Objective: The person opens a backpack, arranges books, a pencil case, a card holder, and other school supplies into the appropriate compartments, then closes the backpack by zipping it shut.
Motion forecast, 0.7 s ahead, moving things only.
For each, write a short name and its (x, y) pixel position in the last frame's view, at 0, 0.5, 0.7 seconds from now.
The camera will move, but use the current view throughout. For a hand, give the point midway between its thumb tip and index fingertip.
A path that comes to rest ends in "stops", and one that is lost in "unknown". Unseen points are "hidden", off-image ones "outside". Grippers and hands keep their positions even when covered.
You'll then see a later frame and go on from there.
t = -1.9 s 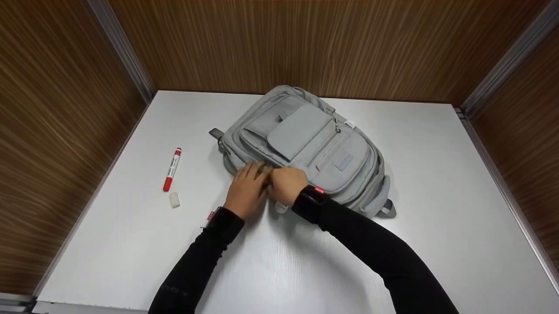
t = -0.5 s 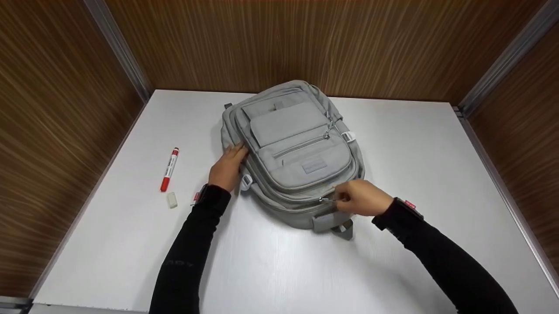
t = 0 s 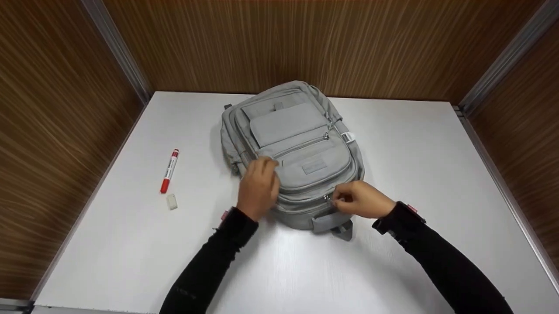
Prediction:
left hand: (282, 169) (319, 195) (317, 194)

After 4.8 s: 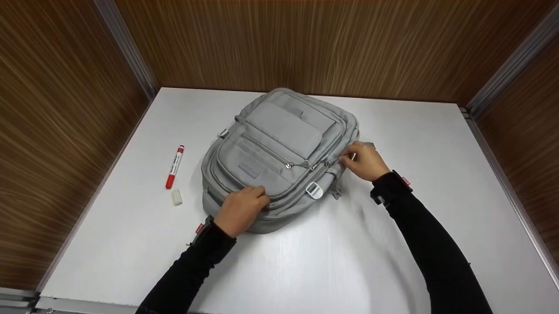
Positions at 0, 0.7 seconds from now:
left hand: (270, 203) (256, 209)
right hand: (345, 158) (331, 158)

